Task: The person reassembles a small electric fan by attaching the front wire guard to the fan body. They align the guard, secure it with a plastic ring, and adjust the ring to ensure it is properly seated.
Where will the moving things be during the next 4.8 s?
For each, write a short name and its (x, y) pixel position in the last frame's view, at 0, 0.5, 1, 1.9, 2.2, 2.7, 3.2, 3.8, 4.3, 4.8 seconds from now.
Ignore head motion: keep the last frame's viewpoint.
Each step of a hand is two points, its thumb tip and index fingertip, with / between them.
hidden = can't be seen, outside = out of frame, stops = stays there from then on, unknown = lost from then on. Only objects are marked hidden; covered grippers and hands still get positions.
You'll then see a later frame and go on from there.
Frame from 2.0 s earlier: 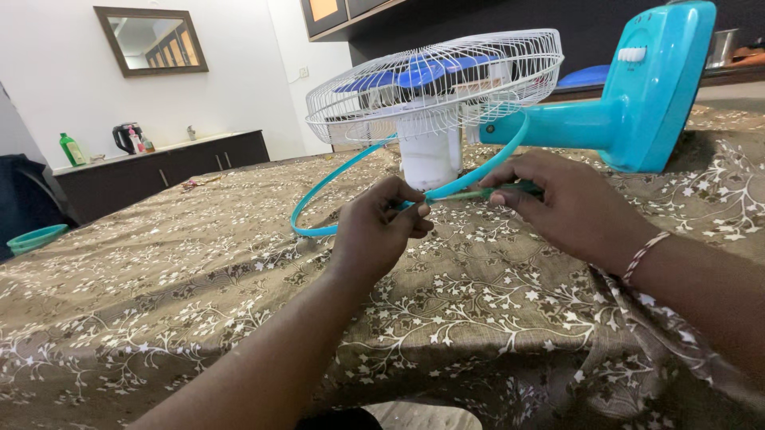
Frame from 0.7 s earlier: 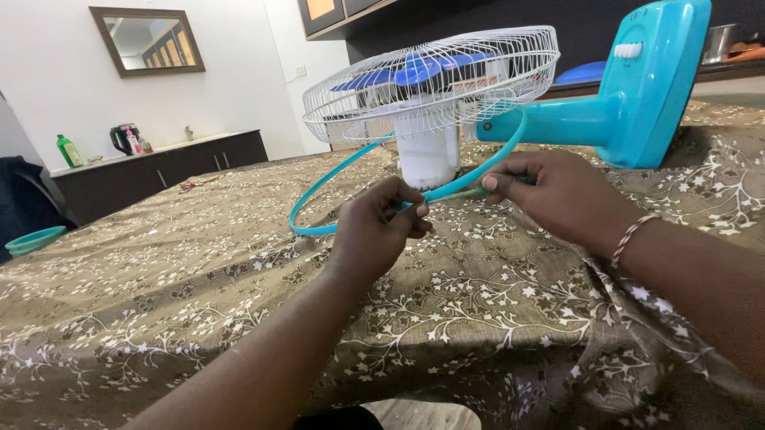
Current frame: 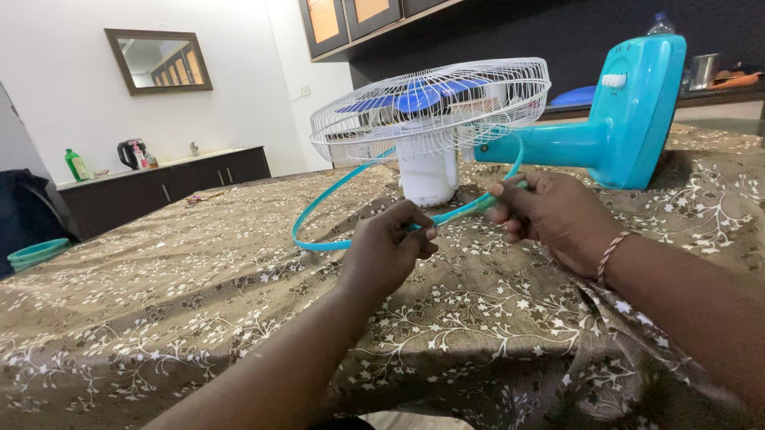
turquoise plastic guard ring: (442, 219) (447, 220) (439, 218) (432, 187) (430, 174) (431, 169) (451, 167) (463, 140) (472, 124) (462, 116)
green-handled screwdriver: (484, 203) (497, 202) (486, 220) (506, 263) stops
left hand: (426, 231)/(425, 227) (431, 233)/(431, 231) (425, 231)/(428, 228) (419, 198)/(414, 194) (419, 179)/(414, 179) (421, 172)/(416, 171) (440, 172)/(436, 170) (455, 143)/(449, 141) (461, 126)/(457, 125) (451, 119)/(445, 116)
right hand: (497, 184)/(498, 201) (509, 173)/(516, 214) (499, 197)/(514, 242) (538, 144)/(525, 176) (539, 113)/(517, 141) (550, 117)/(515, 135) (570, 122)/(555, 124) (560, 90)/(572, 103) (563, 93)/(567, 100) (559, 75)/(562, 85)

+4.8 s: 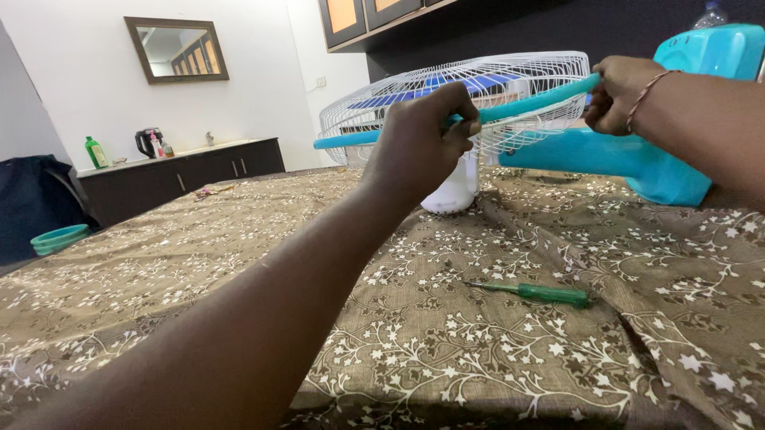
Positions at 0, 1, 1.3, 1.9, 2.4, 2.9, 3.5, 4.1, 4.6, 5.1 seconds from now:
turquoise plastic guard ring: (488, 115) (477, 113) (473, 122) (472, 128) (471, 127) (469, 129) (468, 131) stops
left hand: (479, 121)/(472, 118) (462, 116)/(455, 111) (456, 128)/(456, 121) (458, 137)/(462, 130) (449, 139)/(457, 134) (442, 143)/(454, 132) (442, 147)/(452, 142) (445, 128)/(443, 119) (429, 128)/(435, 124) (402, 132)/(408, 122)
right hand: (598, 69)/(602, 80) (596, 76)/(600, 84) (596, 74)/(603, 82) (596, 74)/(602, 83) (597, 73)/(600, 84) (593, 77)/(587, 81) (597, 80)/(587, 82) (600, 77)/(584, 82) (606, 63)/(599, 81) (614, 54)/(609, 75)

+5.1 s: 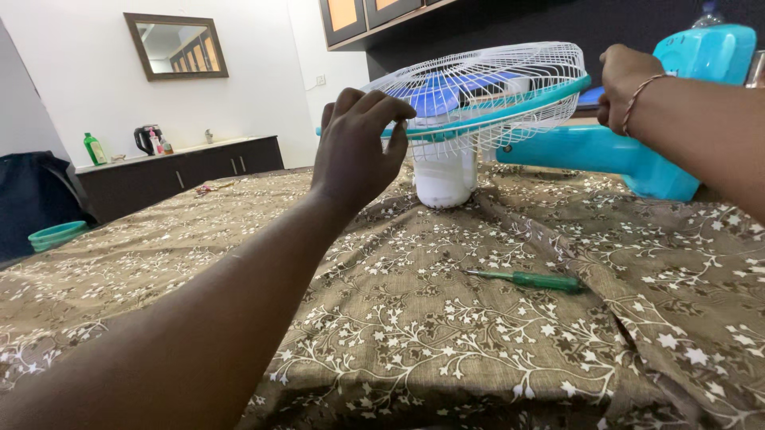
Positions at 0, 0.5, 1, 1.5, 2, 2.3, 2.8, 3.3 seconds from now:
turquoise plastic guard ring: (460, 125) (457, 111) (449, 137) stops
white wire front fan guard: (460, 81) (459, 54) (445, 82) stops
left hand: (402, 127)/(408, 117) (378, 118)/(377, 101) (389, 116)/(381, 83) (351, 24)/(382, 45) (434, 143)/(417, 110) (422, 145)/(411, 115) (397, 98)/(399, 67) outside
right hand: (609, 54)/(604, 74) (609, 20)/(630, 15) (477, 116)/(479, 61) (461, 45)/(476, 6) (460, 144)/(458, 83) (461, 152)/(458, 90) (458, 92)/(445, 38) outside

